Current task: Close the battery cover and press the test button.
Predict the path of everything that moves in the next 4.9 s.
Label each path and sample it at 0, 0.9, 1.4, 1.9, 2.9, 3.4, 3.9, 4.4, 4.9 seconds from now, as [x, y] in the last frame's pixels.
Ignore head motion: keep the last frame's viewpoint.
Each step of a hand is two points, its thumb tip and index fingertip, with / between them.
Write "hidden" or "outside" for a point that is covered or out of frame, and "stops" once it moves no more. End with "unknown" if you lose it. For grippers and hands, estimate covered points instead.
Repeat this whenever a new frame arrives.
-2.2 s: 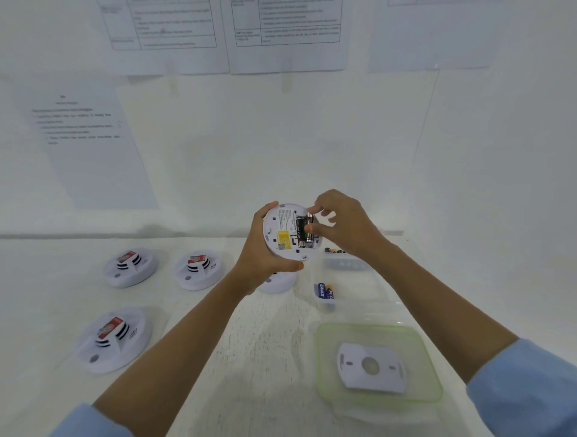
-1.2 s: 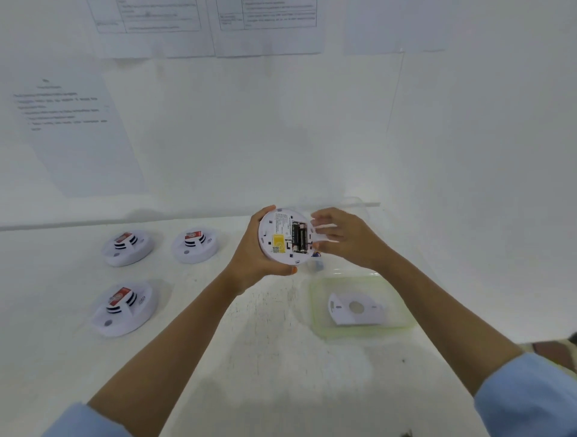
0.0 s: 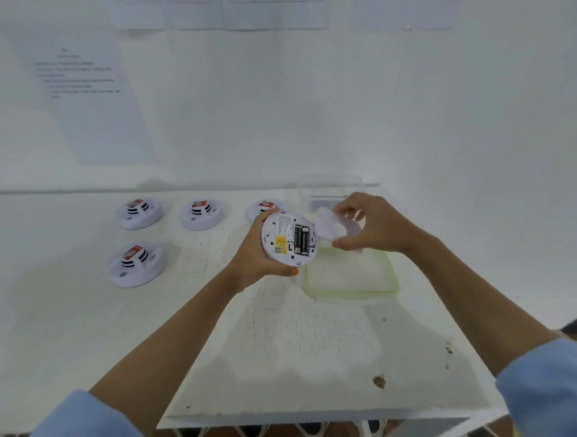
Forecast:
white round smoke alarm: [289, 239] [291, 218] [287, 215] [281, 222] [231, 249] stops
white battery cover plate: [335, 226] [295, 216] [290, 213] hidden hidden hidden hidden hidden hidden
left hand: [296, 277]/[284, 217] [298, 253]/[291, 195] [301, 247]/[284, 192] [287, 250]/[273, 189] [224, 269]/[223, 228] [223, 268]/[223, 229] [224, 267]/[224, 227] [223, 263]/[225, 227] [220, 263]/[225, 233]
right hand: [333, 245]/[332, 215] [289, 233]/[284, 201] [284, 226]/[282, 194] [265, 224]/[271, 201] [220, 264]/[246, 239] [221, 273]/[246, 232] [222, 272]/[247, 232] [237, 258]/[237, 234] [237, 257]/[236, 234]

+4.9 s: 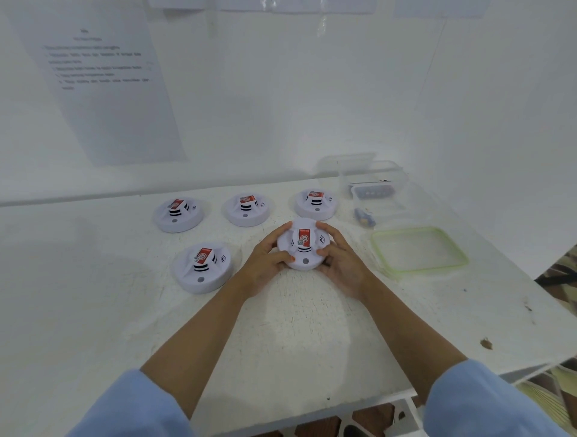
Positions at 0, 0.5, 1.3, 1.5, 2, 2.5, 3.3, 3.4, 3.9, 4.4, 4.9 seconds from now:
white round smoke alarm: [304, 243] [303, 244] [303, 245] [303, 244] [303, 245] [303, 246] [302, 246] [298, 246] [295, 255] [293, 250] [293, 250]
left hand: [294, 257]/[294, 225] [293, 257]/[293, 225] [294, 257]/[294, 225] [294, 258]/[294, 225] [294, 258]/[294, 225] [293, 259]/[293, 226] [292, 252]/[290, 223] [289, 251]/[287, 223] [289, 247]/[284, 229] [306, 214]/[291, 192] [332, 216]/[313, 191]
right hand: [314, 248]/[313, 226] [313, 248]/[311, 225] [313, 248]/[311, 225] [313, 248]/[312, 226] [313, 248]/[312, 226] [313, 248]/[311, 227] [312, 248]/[309, 227] [311, 247]/[307, 226] [307, 248]/[305, 236] [320, 200]/[326, 187] [320, 196]/[322, 188]

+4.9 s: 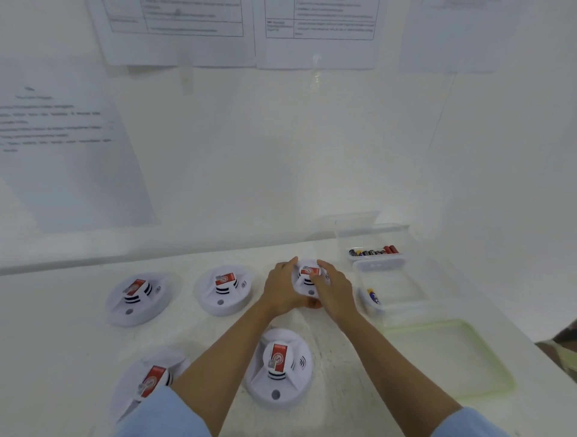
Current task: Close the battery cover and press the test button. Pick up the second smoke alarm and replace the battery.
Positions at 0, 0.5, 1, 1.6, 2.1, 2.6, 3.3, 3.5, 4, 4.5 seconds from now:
white round smoke alarm: [310, 278] [328, 249] [398, 255] [404, 237] [408, 253] [403, 257] [407, 258] [399, 259] [394, 255] [400, 275]
white battery cover plate: hidden hidden hidden [407, 235] [404, 250] [398, 254] [399, 255] [397, 256] [392, 252] [402, 269]
left hand: [330, 304]/[306, 263] [346, 275]/[318, 239] [425, 282]/[375, 232] [433, 275]/[394, 216] [423, 296]/[397, 225] [431, 296]/[385, 232] [431, 293]/[403, 233] [419, 297]/[397, 236] [418, 285]/[386, 229] [422, 318]/[390, 247]
right hand: [314, 271]/[317, 259] [332, 238]/[333, 224] [402, 248]/[397, 232] [428, 236]/[407, 245] [420, 256]/[416, 240] [416, 262]/[419, 232] [413, 281]/[400, 238] [414, 280]/[397, 239] [407, 276]/[388, 232] [421, 304]/[402, 251]

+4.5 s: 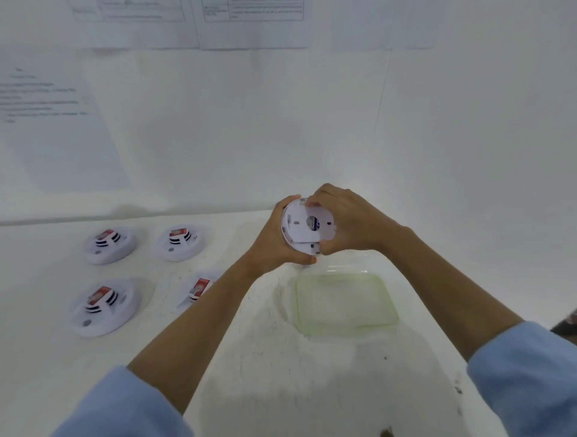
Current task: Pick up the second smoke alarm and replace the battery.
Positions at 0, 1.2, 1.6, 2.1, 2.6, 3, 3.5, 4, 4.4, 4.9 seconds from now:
white round smoke alarm: [307, 227] [292, 259] [298, 237] [293, 221] [295, 218] [292, 216] [297, 220] [293, 218] [293, 221] [286, 215]
white battery cover plate: [311, 223] [345, 298] stops
blue and yellow battery: hidden [301, 260] [309, 236] [302, 222] [305, 218] [303, 217] [308, 224] [305, 222] [305, 226] [321, 243]
blue and yellow battery: hidden [311, 260] [318, 237] [310, 222] [311, 219] [310, 219] [314, 220] [311, 218] [306, 217] [300, 216]
left hand: [315, 261]/[303, 204] [310, 301]/[278, 235] [317, 278]/[287, 212] [301, 257]/[290, 201] [301, 252]/[292, 200] [301, 249]/[289, 197] [304, 254]/[292, 202] [303, 251]/[289, 199] [302, 253]/[288, 202] [295, 247]/[279, 197]
right hand: [314, 249]/[309, 206] [345, 277]/[343, 268] [308, 250]/[301, 225] [303, 229]/[298, 214] [305, 227]/[304, 220] [302, 228]/[296, 215] [311, 234]/[307, 216] [304, 233]/[297, 212] [303, 236]/[296, 215] [322, 253]/[321, 242]

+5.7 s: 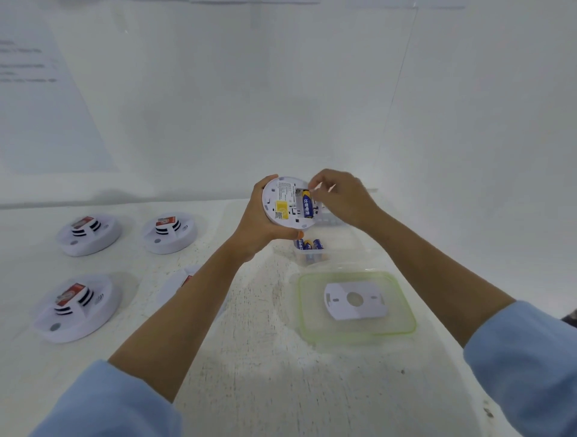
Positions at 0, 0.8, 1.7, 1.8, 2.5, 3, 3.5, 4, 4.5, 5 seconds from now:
white round smoke alarm: [290, 203] [294, 201] [281, 193] [279, 191] [279, 181] [279, 183] [286, 184] [289, 188] [291, 185] [283, 177]
blue and yellow battery: [307, 204] [310, 203] [324, 243] stops
blue and red battery: hidden hidden hidden hidden [305, 209] [307, 158] [297, 184] [298, 188] [297, 185] [291, 176]
left hand: [302, 239]/[282, 183] [306, 236]/[286, 180] [292, 230]/[269, 175] [292, 227]/[269, 173] [289, 214]/[267, 165] [290, 216]/[269, 167] [298, 220]/[276, 167] [301, 223]/[279, 169] [302, 220]/[280, 167] [293, 207]/[271, 159]
right hand: [315, 190]/[310, 189] [300, 198]/[314, 189] [327, 247]/[332, 239] [323, 245]/[325, 239] [308, 211]/[305, 208] [306, 167]/[305, 155] [298, 191]/[291, 175] [304, 203]/[297, 181] [301, 200]/[298, 179] [303, 211]/[318, 210]

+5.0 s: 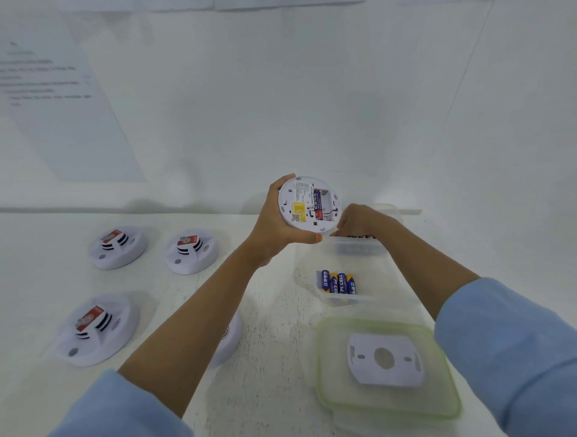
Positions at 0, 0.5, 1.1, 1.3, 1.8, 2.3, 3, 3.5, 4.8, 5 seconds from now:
white round smoke alarm: [309, 205] [302, 207] [306, 210] [308, 219] [316, 259] [313, 308] [317, 286] [338, 264] [314, 250] [284, 253]
white battery cover plate: [385, 360] [385, 360] [385, 360] [385, 360] [385, 360] [377, 357] [405, 294] [340, 250] hidden hidden
blue and red battery: [318, 205] [311, 206] [317, 209] [318, 219] [327, 261] [326, 308] [329, 286] hidden hidden hidden
blue and yellow battery: hidden [340, 197] [326, 208] [328, 218] [337, 263] [337, 310] [341, 288] hidden hidden hidden
left hand: [318, 241]/[298, 183] [312, 243]/[292, 187] [322, 256]/[297, 188] [325, 265]/[299, 195] [324, 312]/[307, 231] [326, 369]/[298, 274] [332, 343]/[308, 251] [355, 312]/[360, 241] [323, 286]/[302, 191] [287, 289]/[259, 210]
right hand: [332, 236]/[348, 237] [333, 197]/[340, 185] [320, 203]/[322, 194] [327, 207]/[326, 205] [354, 262]/[349, 232] [385, 374]/[372, 329] [402, 318]/[394, 266] [340, 274]/[332, 225] [302, 260]/[310, 209] [293, 256]/[301, 220]

